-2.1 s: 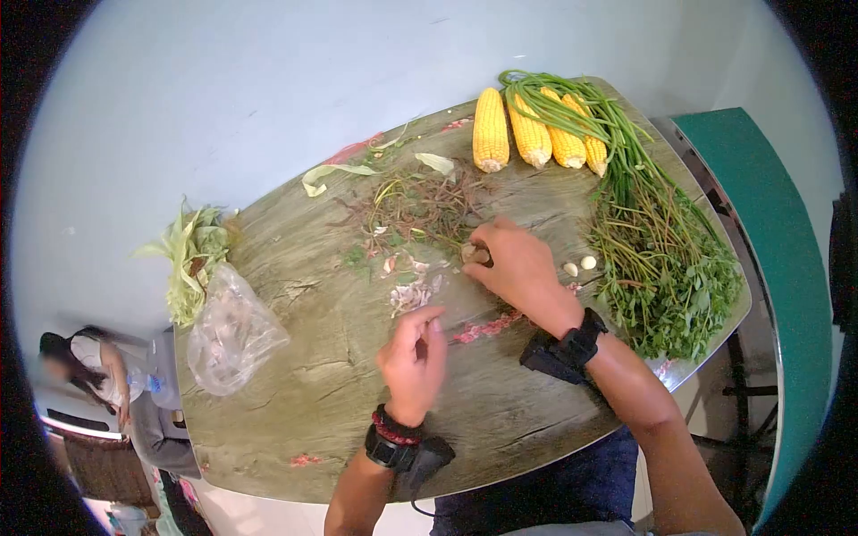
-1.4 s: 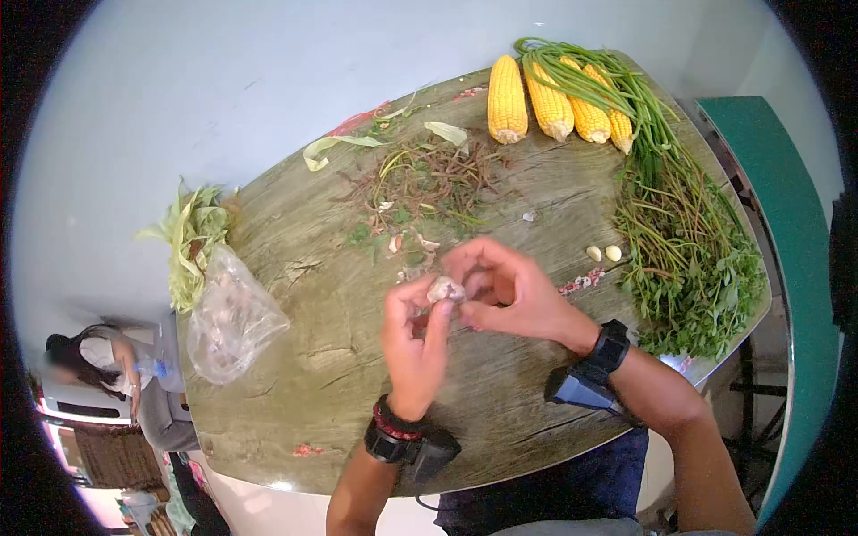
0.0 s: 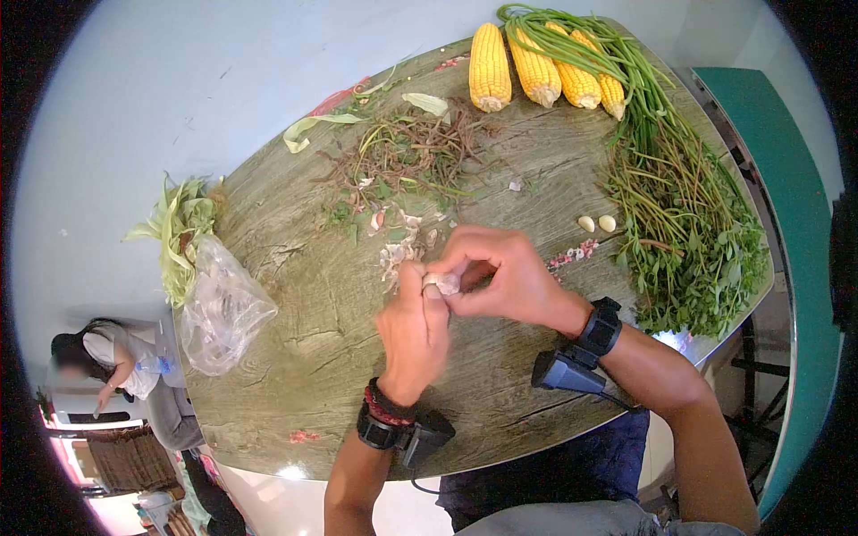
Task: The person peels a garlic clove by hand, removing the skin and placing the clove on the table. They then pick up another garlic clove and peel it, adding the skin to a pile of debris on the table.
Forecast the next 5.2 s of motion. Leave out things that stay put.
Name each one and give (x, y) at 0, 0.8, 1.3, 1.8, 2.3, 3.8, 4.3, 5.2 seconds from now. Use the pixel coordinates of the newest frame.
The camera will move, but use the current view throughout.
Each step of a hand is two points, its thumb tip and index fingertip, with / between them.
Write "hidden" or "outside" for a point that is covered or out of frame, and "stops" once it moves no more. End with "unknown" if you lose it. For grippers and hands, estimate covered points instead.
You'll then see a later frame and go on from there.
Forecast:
garlic clove: (441, 283) (426, 283) (429, 283) (408, 278) (422, 265) (430, 275) (429, 281) (434, 286)
left hand: (433, 283)/(429, 273) (412, 274)/(413, 287) (433, 282)/(425, 277) (394, 277)/(413, 281) (424, 272)/(405, 261) (408, 276)/(413, 275) (380, 265)/(386, 273) (429, 291)/(421, 267)
right hand: (449, 297)/(438, 274) (439, 300)/(451, 288) (431, 291)/(448, 275) (445, 252)/(442, 268) (445, 252)/(445, 247) (436, 292)/(422, 269) (438, 300)/(422, 273) (439, 297)/(442, 281)

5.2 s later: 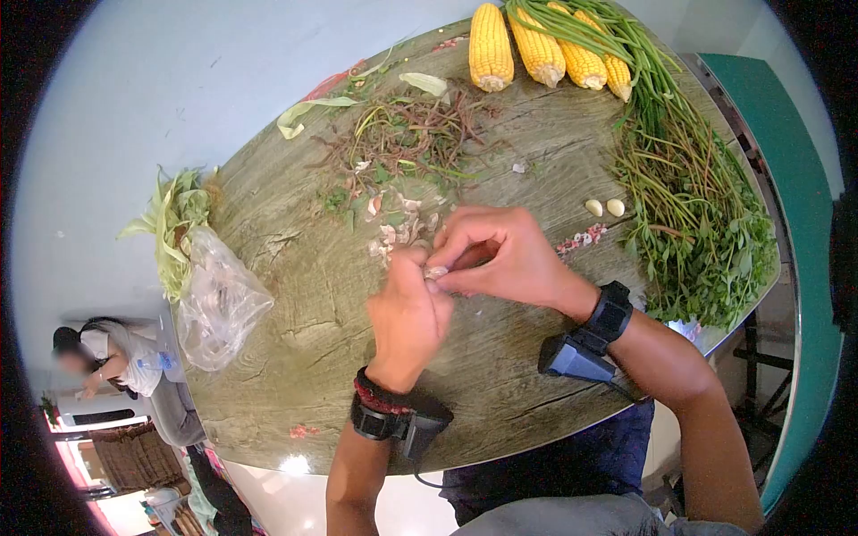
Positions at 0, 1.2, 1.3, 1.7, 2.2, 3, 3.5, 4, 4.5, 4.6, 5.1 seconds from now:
garlic clove: (434, 273) (426, 262) (432, 258) (433, 259) (426, 264) (418, 272) (424, 258) (437, 246) (433, 254) (436, 253) (423, 260)
left hand: (430, 279)/(421, 254) (421, 280)/(402, 249) (428, 282)/(411, 248) (429, 276)/(420, 250) (406, 266)/(406, 269) (398, 259)/(400, 261) (399, 256)/(399, 264) (348, 252)/(357, 240) (424, 265)/(429, 241) (423, 266)/(428, 245) (414, 260)/(413, 251)
right hand: (440, 286)/(443, 269) (444, 273)/(436, 253) (442, 265)/(432, 246) (443, 262)/(426, 244) (440, 276)/(430, 256) (440, 282)/(432, 267) (427, 286)/(402, 250) (438, 259)/(422, 236) (436, 267)/(425, 240) (436, 258)/(428, 232) (443, 270)/(431, 254)

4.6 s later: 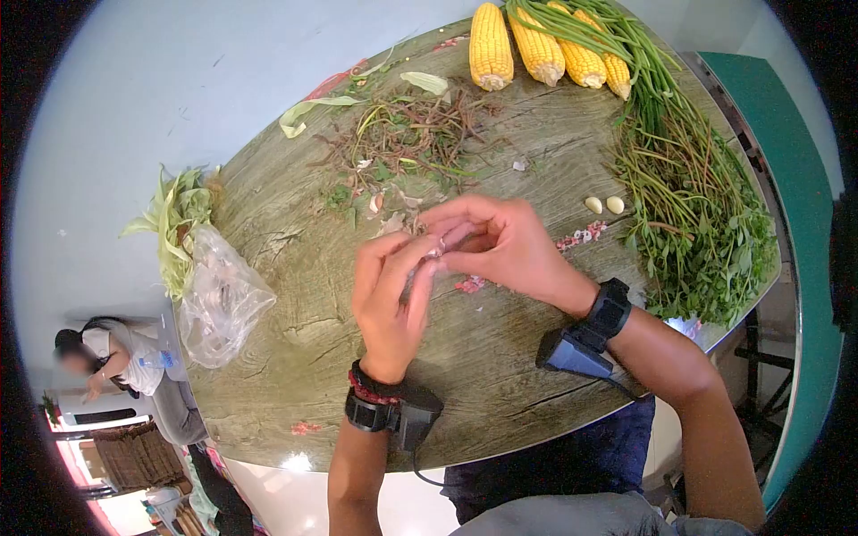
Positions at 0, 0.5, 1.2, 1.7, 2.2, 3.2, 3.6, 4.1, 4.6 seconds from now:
garlic clove: (437, 249) (424, 256) (419, 252) (411, 250) (437, 255) (437, 264) (437, 273) (434, 255) (434, 252)
left hand: (424, 262)/(428, 241) (415, 256)/(414, 247) (424, 257)/(414, 239) (407, 255)/(398, 248) (430, 262)/(428, 252) (427, 269)/(424, 262) (428, 275)/(420, 274) (371, 254)/(370, 261) (427, 264)/(419, 249)
right hand: (437, 254)/(429, 228) (443, 266)/(432, 250) (452, 220)/(433, 211) (450, 293)/(446, 287) (442, 266)/(438, 253) (450, 270)/(442, 256) (451, 278)/(440, 267) (443, 263)/(433, 250) (445, 263)/(437, 252)

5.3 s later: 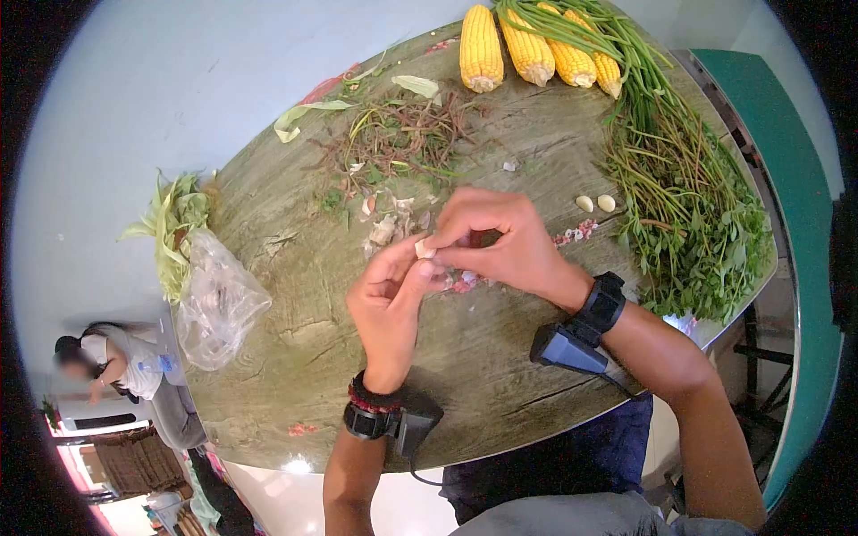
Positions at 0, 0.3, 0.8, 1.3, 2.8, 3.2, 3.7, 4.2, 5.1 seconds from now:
garlic clove: (424, 249) (424, 250) (441, 260) (454, 268) (421, 254) (422, 253) (420, 252) (423, 257) (426, 263)
left hand: (422, 257)/(422, 235) (426, 261)/(420, 235) (440, 271)/(433, 249) (446, 276)/(442, 263) (423, 262)/(412, 254) (415, 259)/(417, 261) (412, 261)/(405, 248) (416, 262)/(409, 254) (413, 271)/(410, 269)
right hand: (439, 259)/(436, 245) (441, 260)/(435, 247) (444, 236)/(434, 234) (429, 289)/(458, 263) (439, 245)/(430, 218) (435, 265)/(427, 249) (434, 263)/(427, 255) (433, 268)/(422, 252) (435, 277)/(429, 259)

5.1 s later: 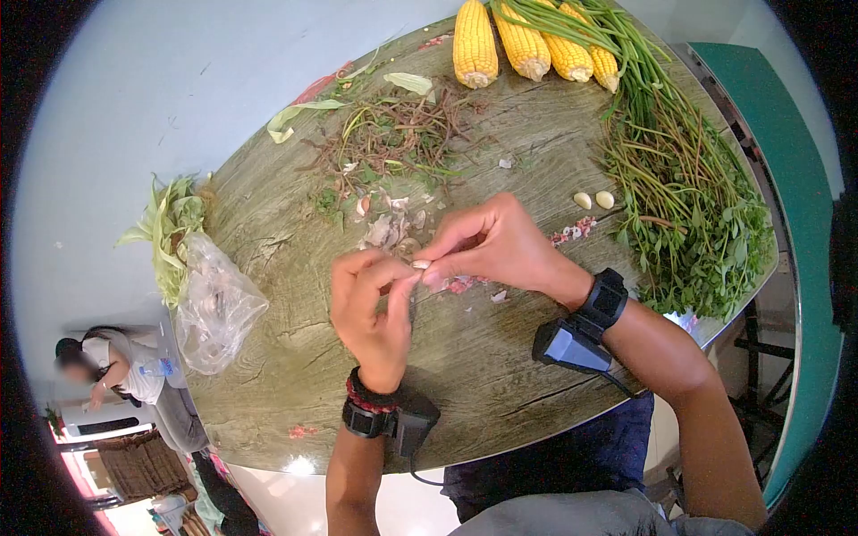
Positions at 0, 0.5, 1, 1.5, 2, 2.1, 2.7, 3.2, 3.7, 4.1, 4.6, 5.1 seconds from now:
garlic clove: (421, 264) (423, 248) (420, 236) (415, 254) (414, 259) (415, 258) (416, 252) (424, 223) (423, 250) (423, 253) (426, 256) (427, 259)
left hand: (408, 273)/(404, 271) (408, 270)/(402, 269) (406, 258)/(405, 248) (406, 263)/(406, 251) (405, 264)/(404, 255) (404, 263)/(403, 255) (403, 258)/(402, 251) (407, 259)/(401, 251) (416, 263)/(410, 253) (415, 272)/(410, 260) stops
right hand: (430, 279)/(423, 260) (432, 243)/(426, 243) (435, 231)/(424, 228) (426, 263)/(423, 258) (430, 264)/(427, 258) (431, 263)/(428, 257) (431, 256)/(423, 248) (438, 223)/(432, 215) (431, 252)/(436, 248) (432, 253)/(441, 251) stops

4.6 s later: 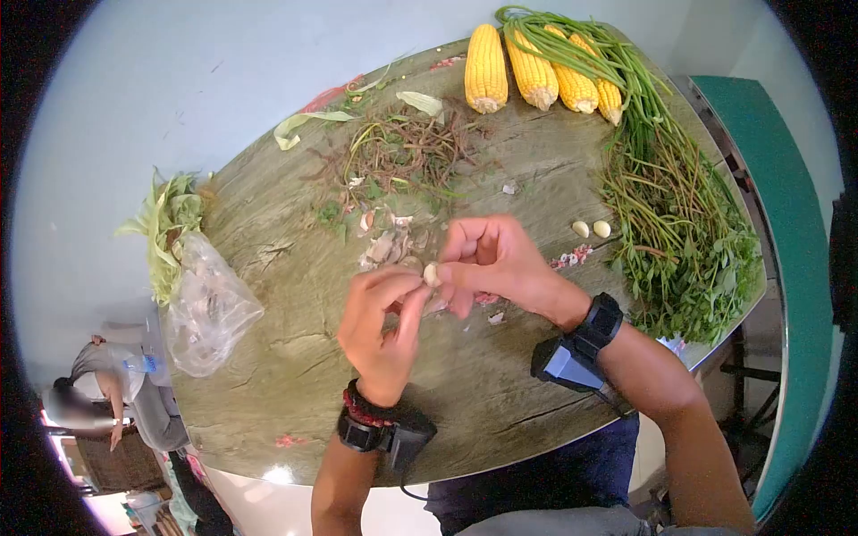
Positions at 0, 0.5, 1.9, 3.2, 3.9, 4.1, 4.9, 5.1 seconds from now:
left hand: (424, 291)/(418, 276) (418, 293)/(417, 281) (403, 277)/(403, 265) (415, 281)/(417, 272) stops
right hand: (438, 273)/(450, 273) (436, 276)/(451, 276) (433, 276)/(427, 265) (439, 273)/(429, 257) stops

